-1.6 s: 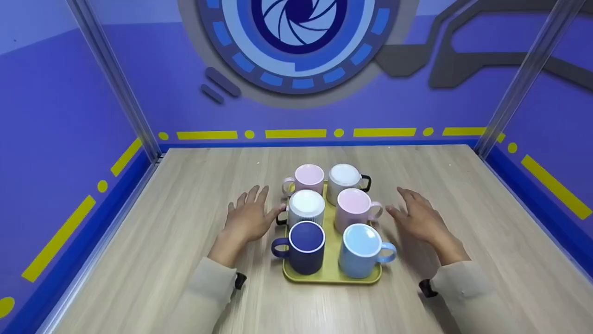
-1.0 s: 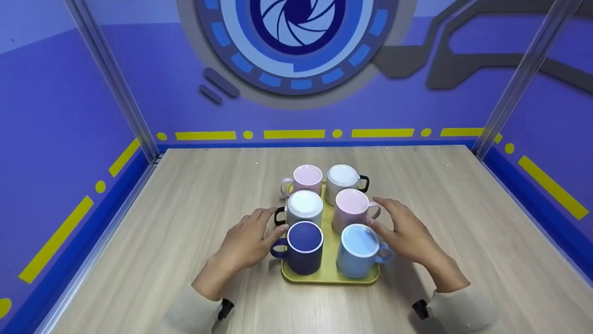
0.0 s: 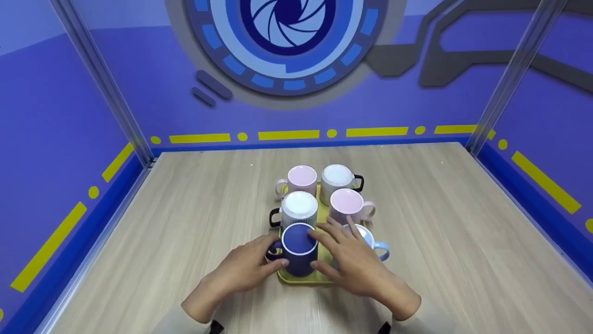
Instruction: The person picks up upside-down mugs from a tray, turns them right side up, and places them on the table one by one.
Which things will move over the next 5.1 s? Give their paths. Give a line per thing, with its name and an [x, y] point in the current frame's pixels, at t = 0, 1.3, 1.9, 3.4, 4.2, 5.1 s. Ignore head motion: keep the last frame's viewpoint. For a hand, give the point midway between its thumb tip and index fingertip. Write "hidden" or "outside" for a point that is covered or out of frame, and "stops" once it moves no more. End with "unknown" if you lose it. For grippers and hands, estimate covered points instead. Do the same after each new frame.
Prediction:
dark blue mug: [299, 249] [299, 248] [300, 240] [330, 212] stops
left hand: [290, 251] [294, 257] [294, 251] [318, 224] [319, 223] [319, 218]
right hand: [314, 250] [307, 250] [307, 237] [334, 209] stops

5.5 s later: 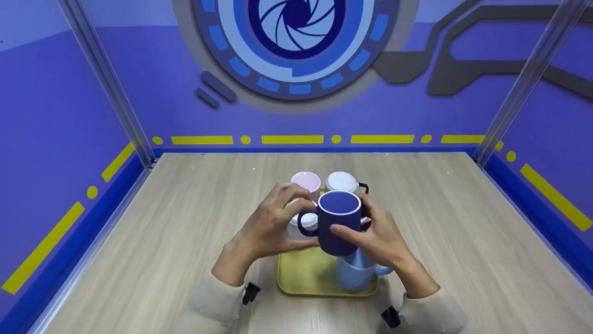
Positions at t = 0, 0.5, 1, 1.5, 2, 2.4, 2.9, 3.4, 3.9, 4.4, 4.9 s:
dark blue mug: [339, 223] [344, 220] [344, 219] [347, 215] [346, 214] [346, 212] [344, 209] [342, 208] [346, 216] [344, 216] [343, 222]
right hand: [342, 215] [349, 209] [351, 206] [357, 201] [361, 196] [362, 190] [363, 195] [347, 212] [346, 220] [349, 225] [348, 229]

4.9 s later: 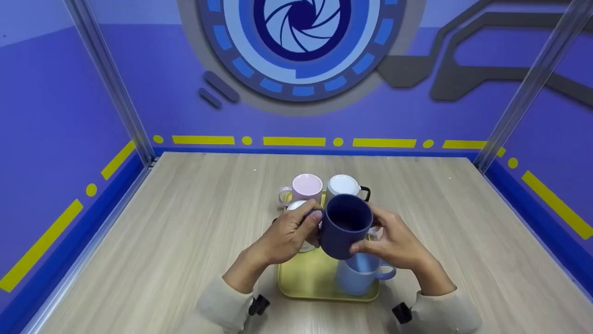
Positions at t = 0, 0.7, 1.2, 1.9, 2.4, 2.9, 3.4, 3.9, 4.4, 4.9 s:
dark blue mug: [346, 225] [345, 227] [344, 228] [335, 229] [331, 230] [326, 227] [305, 218] [274, 201] [245, 191] [224, 192]
left hand: [326, 223] [325, 223] [323, 221] [316, 222] [311, 223] [306, 222] [287, 215] [257, 205] [233, 202] [218, 204]
right hand: [351, 233] [350, 232] [350, 233] [368, 252] [378, 270] [374, 278] stops

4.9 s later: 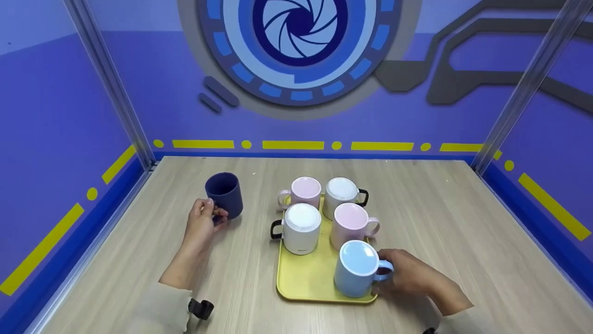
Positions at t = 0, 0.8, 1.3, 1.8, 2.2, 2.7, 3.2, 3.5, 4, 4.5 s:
dark blue mug: [224, 195] [212, 197] stops
left hand: [218, 207] [208, 209] [210, 208] [210, 209] [202, 212] [235, 221] [280, 244] [305, 261] [337, 272] [354, 270]
right hand: [374, 281] [373, 280] [375, 280] [373, 280] [373, 280] [373, 280] [379, 278] [380, 273] stops

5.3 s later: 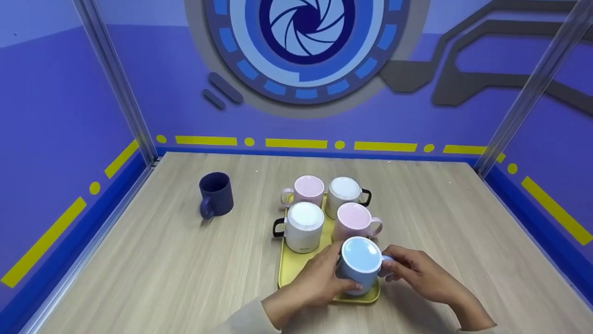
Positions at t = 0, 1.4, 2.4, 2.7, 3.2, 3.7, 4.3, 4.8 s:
light blue mug: [359, 265] [344, 251] [339, 256] [340, 253] [340, 253] [340, 260] stops
left hand: [358, 268] [346, 248] [339, 260] [335, 260] [336, 258] [340, 266] stops
right hand: [384, 267] [372, 249] [367, 252] [368, 248] [369, 247] [369, 252] [380, 250] [373, 280]

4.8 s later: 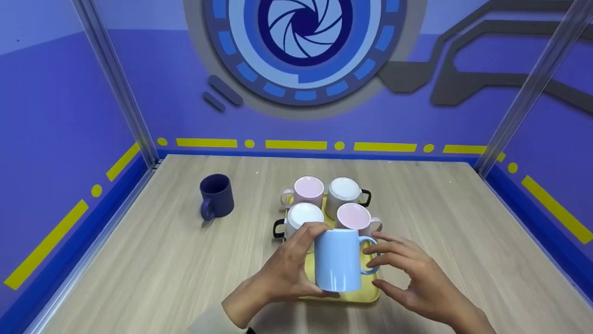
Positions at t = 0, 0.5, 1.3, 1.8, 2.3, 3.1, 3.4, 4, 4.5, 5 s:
left hand: [338, 264] [341, 265] [339, 250] [339, 245] [344, 257] [346, 261] [346, 261] [346, 265] [330, 275] [298, 282]
right hand: [372, 280] [368, 284] [368, 274] [372, 276] [373, 271] [373, 263] [370, 260] [365, 263] [369, 264] [371, 265]

